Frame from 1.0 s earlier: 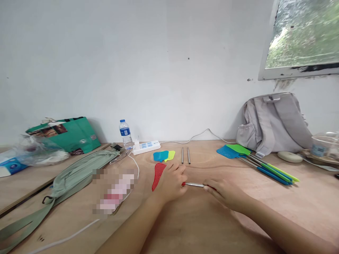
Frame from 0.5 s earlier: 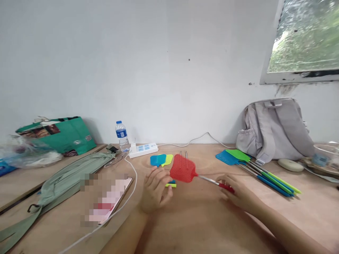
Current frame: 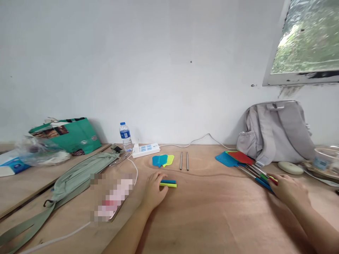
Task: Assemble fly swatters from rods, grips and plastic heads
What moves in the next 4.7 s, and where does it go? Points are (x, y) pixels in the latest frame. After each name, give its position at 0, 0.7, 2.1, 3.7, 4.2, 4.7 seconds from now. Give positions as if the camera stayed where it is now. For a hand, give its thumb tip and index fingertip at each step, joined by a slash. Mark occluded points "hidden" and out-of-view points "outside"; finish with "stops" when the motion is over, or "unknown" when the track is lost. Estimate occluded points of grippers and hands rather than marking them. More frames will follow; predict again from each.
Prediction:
red fly swatter: (227, 176) (261, 173) stops
yellow grip: (168, 185) (169, 180) (185, 183) (201, 186) stops
metal rod: (188, 161) (187, 159) (216, 183) stops
left hand: (163, 187)/(168, 179) (163, 190)/(169, 187) (185, 179)/(187, 176) (153, 166)/(156, 167) (156, 171)/(167, 168) (162, 168)/(161, 169)

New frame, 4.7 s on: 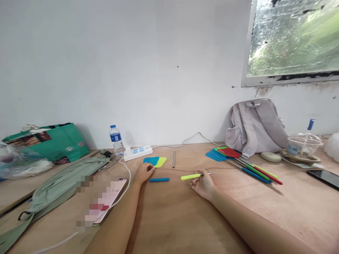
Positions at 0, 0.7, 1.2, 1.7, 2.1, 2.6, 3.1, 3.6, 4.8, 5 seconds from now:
yellow swatter head: (161, 161) (161, 161) (155, 152) (156, 168) (159, 164) (160, 164) (163, 163) (165, 163) (163, 144) (179, 136)
yellow grip: (191, 176) (191, 176) (191, 177) (198, 186) (207, 213) (207, 212) (211, 211) (213, 209) (185, 184) (186, 187)
metal rod: (206, 174) (205, 174) (205, 173) (199, 172) (184, 181) (183, 181) (185, 184) (187, 182) (178, 169) (184, 168)
left hand: (154, 167)/(154, 169) (156, 166)/(156, 165) (147, 157)/(148, 155) (166, 167)/(166, 168) (171, 168)/(170, 168) (173, 168)/(172, 168) (175, 172)/(175, 171) (180, 172)/(177, 170) (178, 160)/(179, 169) (191, 160)/(183, 166)
right hand: (197, 171)/(198, 174) (195, 171)/(198, 174) (195, 171)/(198, 174) (191, 174)/(195, 175) (183, 193)/(182, 192) (183, 194)/(179, 190) (186, 194)/(180, 191) (188, 191)/(181, 188) (185, 189)/(188, 185) (184, 193)/(186, 187)

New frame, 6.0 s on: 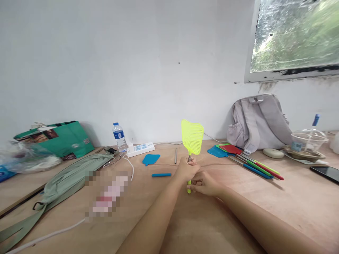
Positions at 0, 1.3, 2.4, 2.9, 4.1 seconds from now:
yellow swatter head: (192, 137) (186, 138) (170, 150) (182, 151) (224, 147)
yellow grip: (189, 186) (188, 186) (206, 168) (218, 165) (259, 168)
metal rod: (190, 167) (186, 166) (193, 161) (203, 159) (242, 157)
left hand: (195, 169)/(189, 166) (193, 169)/(186, 167) (170, 152)/(167, 149) (145, 158)/(145, 159) (155, 171)/(158, 169)
right hand: (188, 189)/(191, 193) (187, 187)/(189, 193) (203, 168)/(205, 171) (215, 166)/(216, 165) (198, 177)/(192, 176)

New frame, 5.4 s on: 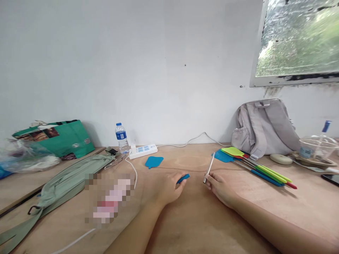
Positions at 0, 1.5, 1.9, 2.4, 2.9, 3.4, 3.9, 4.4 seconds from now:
blue grip: (183, 179) (200, 193) (200, 191) (203, 176) (202, 176) (205, 180) (204, 180) (204, 183)
metal rod: (210, 167) (224, 192) (228, 195) (227, 188) (225, 189) (221, 194) (220, 192) (217, 203)
left hand: (185, 181)/(190, 176) (201, 196)/(197, 188) (197, 188)/(196, 177) (158, 172)/(153, 166) (158, 172)/(153, 167) (155, 169)/(153, 165) (158, 169)/(158, 165) (162, 173)/(165, 167)
right hand: (205, 174)/(205, 178) (202, 183)/(192, 189) (203, 182)/(191, 189) (203, 180)/(203, 176) (204, 183)/(201, 178) (206, 185)/(202, 185) (205, 187)/(202, 187) (208, 191)/(201, 191)

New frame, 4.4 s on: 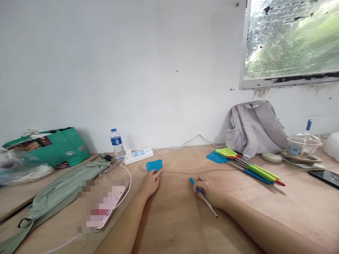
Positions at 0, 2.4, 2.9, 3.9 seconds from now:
blue swatter head: (154, 165) (164, 173) stops
blue grip: (195, 186) hidden (196, 185) (204, 180)
metal rod: (208, 205) (182, 182) (182, 179) (186, 177)

